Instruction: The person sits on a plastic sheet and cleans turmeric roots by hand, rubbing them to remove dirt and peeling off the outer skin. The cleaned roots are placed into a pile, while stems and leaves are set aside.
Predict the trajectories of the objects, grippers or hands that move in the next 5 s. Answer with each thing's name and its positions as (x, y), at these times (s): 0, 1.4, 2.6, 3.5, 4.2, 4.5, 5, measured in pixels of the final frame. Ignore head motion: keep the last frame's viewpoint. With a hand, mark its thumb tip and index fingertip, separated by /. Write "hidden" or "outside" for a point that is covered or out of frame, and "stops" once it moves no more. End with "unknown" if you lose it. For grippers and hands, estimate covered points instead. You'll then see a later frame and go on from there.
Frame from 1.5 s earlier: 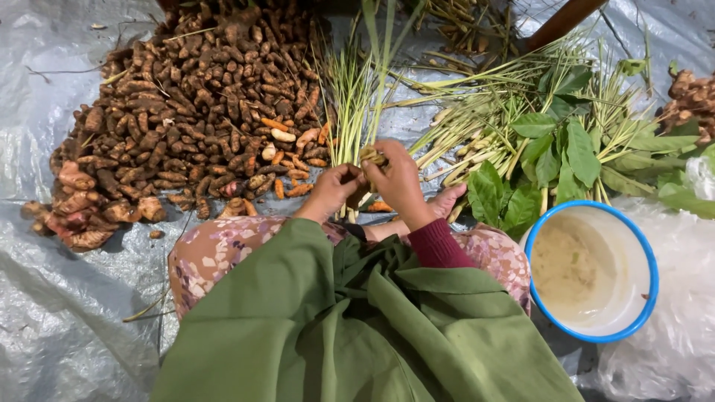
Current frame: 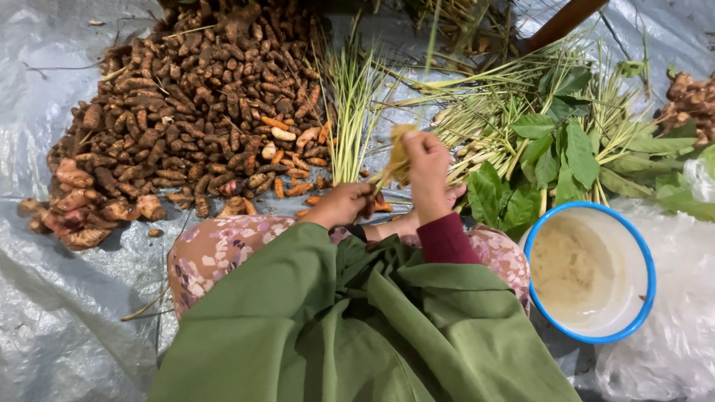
bunch of yellow-brown lemongrass husks: (399, 153) (411, 149) (378, 168) (412, 153) (403, 156) (436, 144) (394, 155)
lemongrass stalk: (421, 112) (433, 127) (417, 106) (444, 121) (439, 126) (445, 129) (416, 113)
left hand: (371, 196)/(380, 204) (374, 188)/(381, 181) (355, 167)/(355, 165) (367, 175)/(372, 184) (362, 180)/(365, 195) (372, 191)/(371, 202) (369, 211)/(365, 212)
right hand: (406, 136)/(404, 142) (417, 128)/(426, 111) (373, 151)/(377, 138) (409, 132)/(416, 123) (399, 135)/(405, 126) (442, 122)/(450, 114) (388, 141)/(395, 132)

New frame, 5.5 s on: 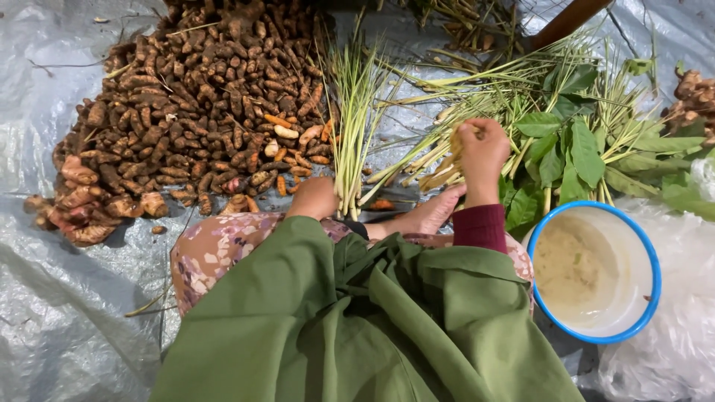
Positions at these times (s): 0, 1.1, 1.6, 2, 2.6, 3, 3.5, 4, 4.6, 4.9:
bunch of yellow-brown lemongrass husks: (451, 156) (471, 142) (424, 144) (368, 166) (381, 159) (403, 152) (453, 142) (361, 183) (416, 150) (433, 143)
lemongrass stalk: (430, 140) (430, 143) (398, 91) (408, 94) (410, 100) (430, 109) (449, 129) (401, 103) (441, 118) (445, 128)
left hand: (337, 206)/(329, 203) (377, 187)/(374, 182) (355, 188)/(357, 180) (362, 189)/(370, 192) (363, 190)/(374, 194) (364, 195)/(376, 196) (367, 205)/(369, 188) (343, 177)/(345, 171) (375, 194)/(371, 192) (381, 207)/(376, 197)
right hand: (457, 130)/(462, 124) (496, 118)/(499, 115) (440, 118)/(439, 120) (367, 156)/(379, 139) (375, 147)/(380, 130) (399, 136)/(405, 126) (467, 119)/(477, 109) (353, 168)/(359, 154) (413, 131)/(420, 122) (434, 124)/(442, 117)

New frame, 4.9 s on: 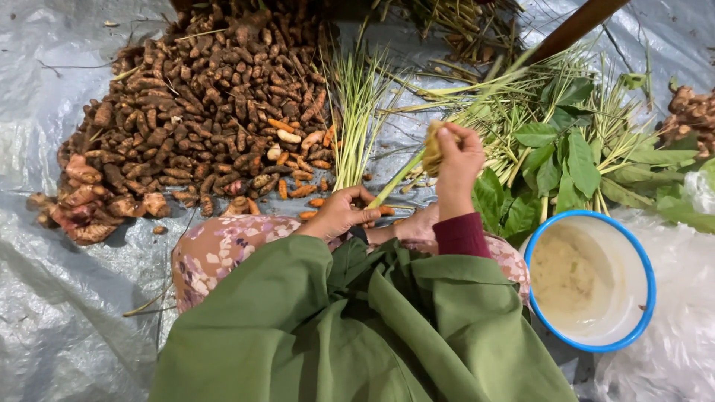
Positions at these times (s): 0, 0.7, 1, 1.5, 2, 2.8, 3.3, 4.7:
bunch of yellow-brown lemongrass husks: (432, 148) (444, 143) (407, 158) (362, 182) (411, 156) (482, 146) (478, 145) (426, 154)
lemongrass stalk: (445, 134) (448, 132) (437, 118) (412, 97) (436, 123) (354, 135) hidden hidden
lemongrass stalk: (429, 152) (429, 152) (429, 152) (429, 152) (429, 152) (429, 152) (421, 157) (380, 94)
left hand: (381, 211)/(375, 201) (378, 218)/(378, 219) (362, 190)/(364, 184) (362, 185)/(350, 182) (380, 210)/(376, 212) (349, 197)/(342, 193) (376, 213)/(362, 200) (351, 180)/(361, 183)
right hand: (434, 131)/(442, 124) (449, 124)/(456, 117) (404, 141)/(411, 134) (353, 165)/(357, 156) (416, 135)/(420, 128) (515, 129)/(519, 131) (510, 128)/(513, 129) (445, 134)/(447, 124)

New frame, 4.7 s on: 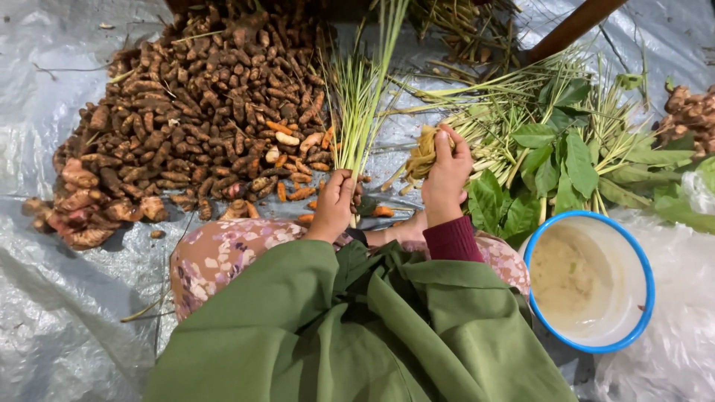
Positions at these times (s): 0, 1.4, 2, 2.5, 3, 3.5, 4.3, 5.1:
bunch of yellow-brown lemongrass husks: (423, 154) (397, 165) (381, 174) (422, 153) (361, 189) (424, 155) (415, 159) (403, 196)
lemongrass stalk: (377, 95) (435, 124) (415, 110) (445, 126) (386, 108) (443, 126) (433, 130) (352, 137)
left hand: (349, 180)/(358, 183) (368, 195)/(365, 188) (373, 196)/(366, 191) (381, 212)/(375, 207) (355, 180)/(358, 184) (378, 217)/(378, 217) (378, 230)/(376, 222) (344, 187)/(335, 189)
right hand: (443, 134)/(444, 124) (399, 144)/(407, 144) (384, 153)/(392, 151) (425, 134)/(444, 123) (353, 174)/(350, 161) (436, 131)/(437, 124) (422, 134)/(425, 126) (410, 178)/(416, 178)

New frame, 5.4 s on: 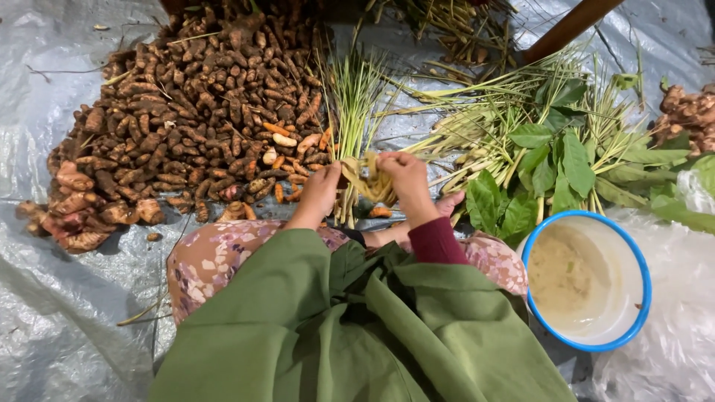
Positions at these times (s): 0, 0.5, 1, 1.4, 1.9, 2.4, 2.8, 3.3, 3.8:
bunch of yellow-brown lemongrass husks: (366, 176) (363, 208) (377, 222) (413, 202) (409, 211) (365, 177) (409, 168) (385, 170) (361, 188)
lemongrass stalk: (430, 141) (409, 119) (338, 98) (319, 97) (358, 97) (383, 96) (439, 115) (430, 106) (425, 101)
left hand: (343, 163)/(339, 171) (367, 180)/(370, 191) (357, 182)/(356, 185) (348, 171)/(351, 176) (352, 185)/(355, 168) (363, 181)/(362, 178) (371, 203)/(380, 200) (346, 178)/(357, 167) (356, 169)/(347, 168)
right hand: (375, 163)/(377, 159) (353, 208)/(361, 195) (358, 217)/(356, 195) (413, 178)/(417, 150) (408, 195)/(411, 195) (358, 167)/(357, 137) (413, 139)/(416, 128) (372, 158)/(377, 142) (351, 168)/(354, 155)

